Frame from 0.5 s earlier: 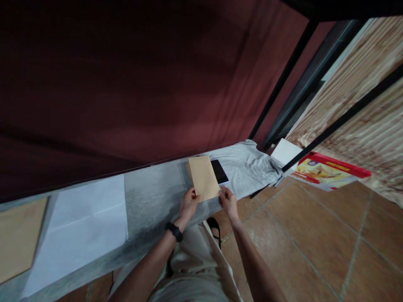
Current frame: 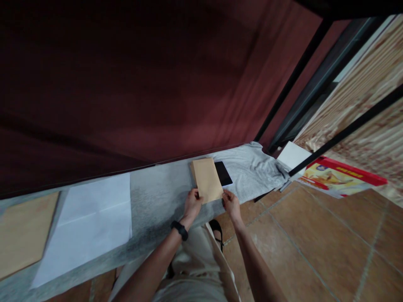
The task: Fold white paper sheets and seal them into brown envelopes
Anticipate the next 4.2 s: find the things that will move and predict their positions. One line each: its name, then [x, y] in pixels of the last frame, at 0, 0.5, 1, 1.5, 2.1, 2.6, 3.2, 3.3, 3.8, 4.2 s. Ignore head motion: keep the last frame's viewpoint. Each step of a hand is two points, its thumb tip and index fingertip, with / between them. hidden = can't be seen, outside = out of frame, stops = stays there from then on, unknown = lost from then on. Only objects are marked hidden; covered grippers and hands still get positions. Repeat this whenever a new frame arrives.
left hand: [202, 198]/[202, 193] [202, 198]/[200, 194] [199, 197]/[195, 187] [200, 201]/[202, 189] [206, 192]/[206, 182] [208, 182]/[205, 170] [208, 183]/[204, 172] [208, 183]/[204, 172] [144, 218]/[132, 206] [33, 252]/outside

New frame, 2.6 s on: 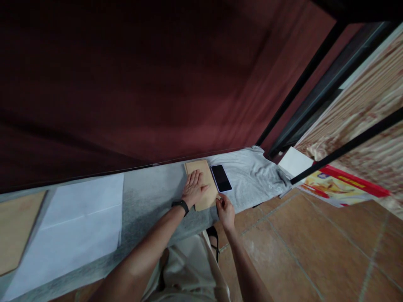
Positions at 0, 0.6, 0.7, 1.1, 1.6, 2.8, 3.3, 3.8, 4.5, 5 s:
white paper sheet: [77, 226] [77, 226] [77, 226] [77, 226] [77, 226] [80, 229] [123, 215] [155, 205] [155, 204] [157, 202]
left hand: [206, 187]/[203, 174] [206, 188]/[203, 176] [206, 188]/[203, 176] [136, 224]/[123, 211] [9, 259]/outside [43, 273]/[27, 279] [7, 289]/[9, 288] [17, 286]/[14, 279] [139, 222]/[140, 208] [150, 208]/[152, 194]
right hand: [218, 200]/[218, 194] [218, 200]/[218, 195] [219, 200]/[218, 195] [217, 208]/[215, 202] [182, 216]/[179, 211] [112, 241]/[117, 235] unknown

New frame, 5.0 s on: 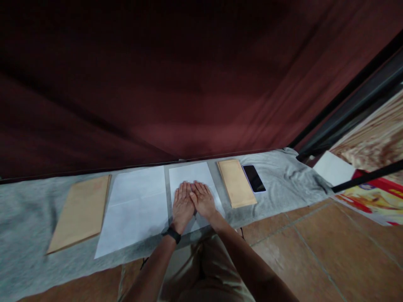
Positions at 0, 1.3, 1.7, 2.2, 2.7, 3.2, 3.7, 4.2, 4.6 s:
white paper sheet: [193, 192] [193, 192] [193, 192] [194, 195] [197, 209] [197, 201] [196, 197] stops
left hand: [190, 198]/[190, 186] [195, 237]/[194, 218] [187, 234]/[194, 219] [184, 231]/[193, 222] [173, 248]/[185, 236] [179, 228]/[179, 227] [177, 207]/[173, 218] [177, 200]/[174, 207] [177, 198]/[174, 203]
right hand: [191, 194]/[190, 186] [214, 212]/[213, 199] [215, 219]/[213, 206] [215, 226]/[212, 211] [224, 235]/[216, 232] [221, 219]/[216, 216] [217, 199]/[218, 202] [215, 195]/[219, 196] [216, 192]/[218, 186]

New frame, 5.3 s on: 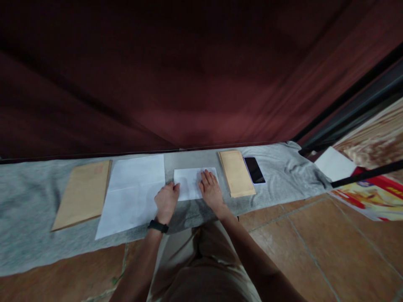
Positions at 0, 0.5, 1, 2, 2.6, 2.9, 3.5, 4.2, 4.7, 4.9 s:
left hand: [177, 186]/[172, 189] [179, 184]/[175, 181] [194, 186]/[192, 175] [191, 187]/[188, 175] [204, 184]/[205, 173] [197, 181]/[195, 170] [190, 183]/[189, 172] stops

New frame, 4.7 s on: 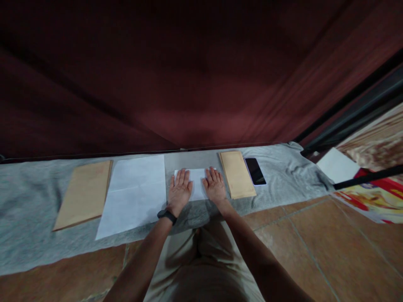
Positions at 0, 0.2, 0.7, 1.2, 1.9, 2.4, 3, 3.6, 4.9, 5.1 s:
white paper sheet: [196, 185] [196, 184] [195, 184] [196, 183] [196, 183] [195, 183] [196, 183] [196, 183] [192, 179] [204, 172]
left hand: [190, 183]/[187, 172] [192, 184]/[188, 173] [195, 189]/[192, 176] [191, 191]/[191, 178] [189, 190]/[183, 178] [197, 184]/[195, 173] [193, 185]/[191, 174] [187, 187]/[180, 176] [182, 181]/[186, 180] [189, 188]/[185, 184]
right hand: [204, 180]/[207, 170] [204, 180]/[207, 170] [204, 180]/[207, 171] [194, 187]/[194, 178] [204, 189]/[208, 177] [204, 189]/[208, 177] [198, 185]/[198, 175] [206, 187]/[211, 176] [206, 191]/[201, 182] [215, 183]/[206, 181]

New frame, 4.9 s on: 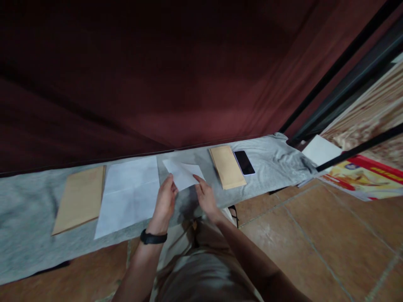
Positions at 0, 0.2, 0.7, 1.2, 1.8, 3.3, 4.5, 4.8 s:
white paper sheet: [183, 174] [194, 167] [191, 183] stops
left hand: [172, 176]/[177, 176] [180, 183]/[177, 180] [178, 192]/[167, 179] [171, 192]/[168, 178] [189, 188]/[190, 176] [183, 193]/[181, 181] [184, 203]/[179, 190] [194, 194]/[193, 182]
right hand: [197, 184]/[192, 177] [203, 175]/[196, 175] [200, 195]/[193, 198] [194, 188]/[189, 180] [191, 182]/[189, 175] [191, 199]/[188, 189] [206, 195]/[203, 186] [206, 194]/[203, 185]

